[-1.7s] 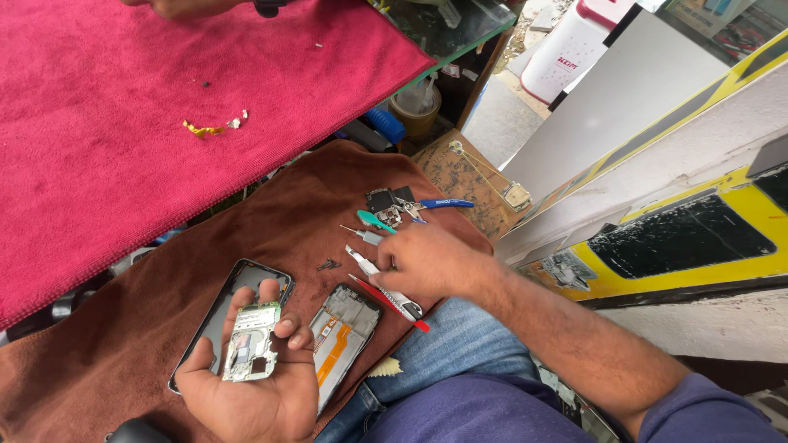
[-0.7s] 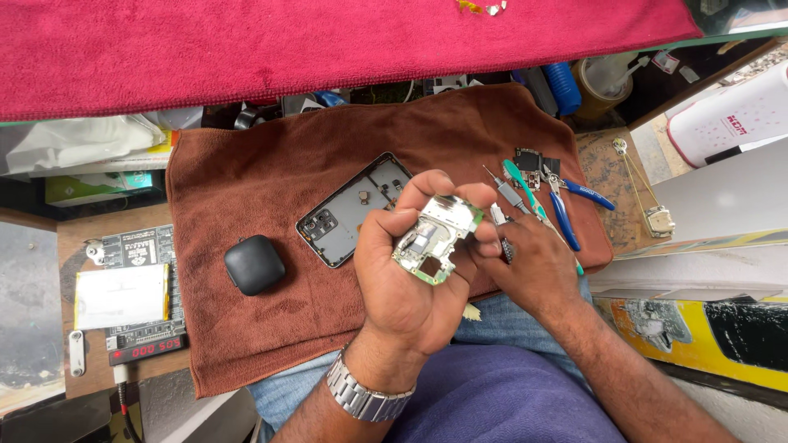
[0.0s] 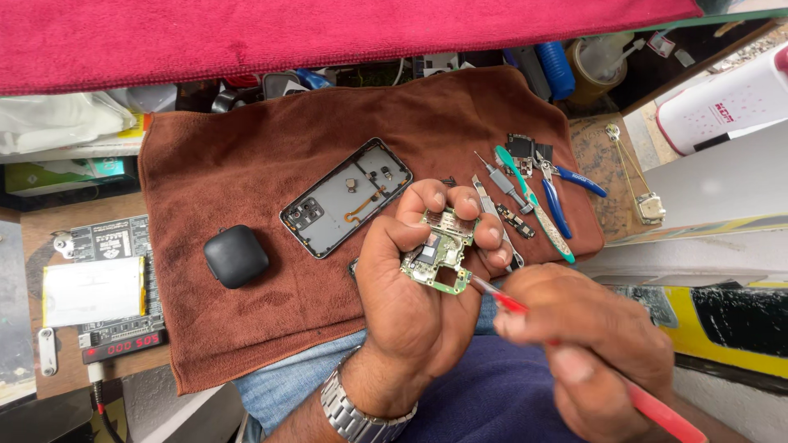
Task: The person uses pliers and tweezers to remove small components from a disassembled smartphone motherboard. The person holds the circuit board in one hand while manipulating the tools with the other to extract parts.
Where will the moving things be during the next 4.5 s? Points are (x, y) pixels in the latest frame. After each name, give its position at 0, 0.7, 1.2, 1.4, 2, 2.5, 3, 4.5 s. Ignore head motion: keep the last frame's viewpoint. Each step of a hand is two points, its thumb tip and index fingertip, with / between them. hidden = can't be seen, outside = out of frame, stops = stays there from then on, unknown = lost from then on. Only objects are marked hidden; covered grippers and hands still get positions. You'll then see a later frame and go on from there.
green smartphone motherboard: (441, 250) (440, 255) (448, 257) (448, 260) (434, 267) (431, 268) (432, 267) (432, 276)
red tweezers: (585, 363) (558, 357) (564, 355) (550, 359) (512, 364) (525, 358) (510, 362) (520, 360)
left hand: (417, 218)/(436, 206) (422, 231)/(431, 211) (433, 233)/(436, 213) (427, 235)/(424, 214) (409, 249)/(393, 228) (411, 250)/(391, 228) (413, 253)/(390, 228) (412, 259)/(385, 232)
right hand: (566, 359)/(526, 309) (508, 331)/(497, 297) (506, 329)/(500, 294) (503, 328)/(498, 297) (481, 330)/(484, 313) (482, 329)/(487, 308) (471, 343)/(483, 322) (482, 340)/(493, 319)

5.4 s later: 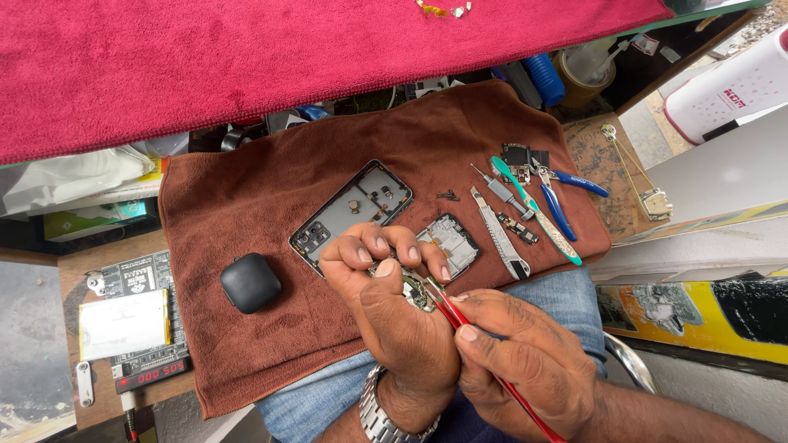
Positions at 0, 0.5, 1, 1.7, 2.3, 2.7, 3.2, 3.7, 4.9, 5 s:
green smartphone motherboard: (412, 285) (415, 292) (416, 290) (423, 277) stops
red tweezers: (492, 363) (505, 363) (507, 365) (538, 357) (530, 351) (526, 344) (508, 352) (519, 344) (534, 345) (533, 344)
left hand: (392, 272)/(367, 249) (395, 275)/(368, 252) (398, 270)/(366, 252) (409, 261)/(390, 217) (370, 195)/(395, 239) (368, 195)/(396, 236) (367, 202)/(396, 241) (378, 185)/(398, 235) (385, 187)/(400, 239) (386, 187)/(401, 239)
right hand: (458, 347)/(468, 326) (467, 344)/(477, 324) (468, 349)/(478, 323) (491, 335)/(500, 296) (476, 321)/(491, 296) (472, 314)/(493, 300) (458, 318)/(475, 312) (466, 314)/(488, 302) (484, 318)/(493, 297) (483, 318)/(493, 297)

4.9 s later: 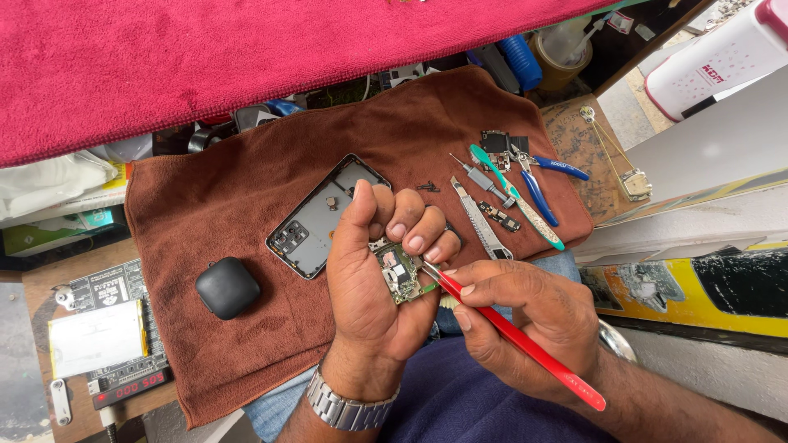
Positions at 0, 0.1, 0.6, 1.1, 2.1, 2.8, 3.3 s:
green smartphone motherboard: (401, 268) (402, 268) (403, 267) (404, 265) (394, 251) (419, 242) (416, 259)
red tweezers: (513, 335) (512, 333) (495, 344) (490, 341) (498, 327) (517, 329) (500, 323)
left hand: (354, 182)/(372, 235) (355, 182)/(374, 235) (353, 183)/(373, 234) (353, 187)/(373, 232) (381, 186)/(393, 207) (390, 200)/(425, 220) (394, 203)/(407, 243)
right hand: (463, 310)/(471, 289) (462, 310)/(470, 289) (445, 311)/(460, 301) (442, 311)/(456, 301) (449, 314)/(462, 293) (482, 316)/(474, 293) (461, 315)/(468, 290)

